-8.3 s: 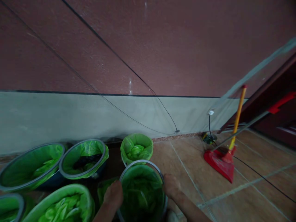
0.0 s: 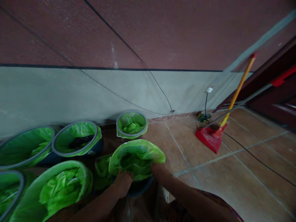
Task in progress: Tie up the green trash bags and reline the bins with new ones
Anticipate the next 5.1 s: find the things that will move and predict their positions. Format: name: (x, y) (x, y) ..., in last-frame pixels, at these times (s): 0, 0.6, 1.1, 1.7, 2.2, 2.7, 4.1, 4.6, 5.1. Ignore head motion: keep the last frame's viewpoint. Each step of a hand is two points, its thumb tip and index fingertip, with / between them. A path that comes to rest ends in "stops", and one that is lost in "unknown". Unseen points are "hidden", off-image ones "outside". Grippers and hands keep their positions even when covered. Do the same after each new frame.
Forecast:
filled green drawstring trash bag: (137, 162) (133, 161) (136, 159) (135, 165) (136, 165) (137, 167) (134, 164) (139, 167) (137, 168)
left hand: (127, 191)/(135, 179) (117, 177)/(118, 180) (129, 187)/(128, 182) (119, 158)/(116, 156) (117, 156)/(119, 155) (121, 156)/(119, 148) (114, 155)/(115, 154) (128, 156)/(122, 149) (122, 154)/(122, 157)
right hand: (152, 174)/(150, 177) (158, 165)/(153, 160) (139, 176)/(137, 179) (153, 158)/(154, 155) (155, 155)/(154, 158) unknown

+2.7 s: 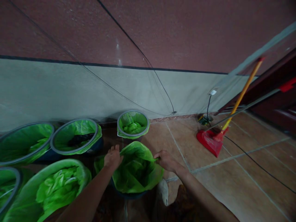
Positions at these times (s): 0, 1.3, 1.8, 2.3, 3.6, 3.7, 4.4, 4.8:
filled green drawstring trash bag: (137, 168) (135, 166) (140, 168) (138, 169) (139, 169) (137, 167) (129, 163) (128, 163)
left hand: (122, 157)/(119, 148) (114, 156)/(116, 154) (128, 156)/(122, 149) (122, 154)/(122, 157) (130, 152)/(130, 154) (122, 146)/(122, 148) (153, 157)/(152, 158) (148, 155)/(148, 155)

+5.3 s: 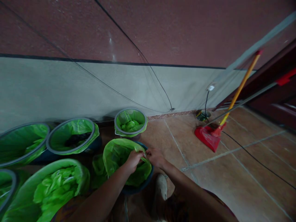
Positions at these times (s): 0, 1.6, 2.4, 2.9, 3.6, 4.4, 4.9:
filled green drawstring trash bag: (125, 161) (132, 168) (131, 168) (131, 166) (132, 165) (131, 168) (132, 168)
right hand: (148, 157)/(144, 158) (156, 134)/(156, 137) (129, 146)/(133, 148) (141, 138)/(144, 140) (141, 156)/(136, 154) (138, 147)/(135, 146) (140, 153)/(144, 159)

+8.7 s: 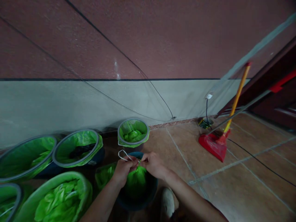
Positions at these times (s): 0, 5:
filled green drawstring trash bag: (136, 181) (108, 140)
left hand: (139, 161)/(137, 161) (97, 155)/(98, 145)
right hand: (142, 163)/(140, 166) (87, 154)/(91, 151)

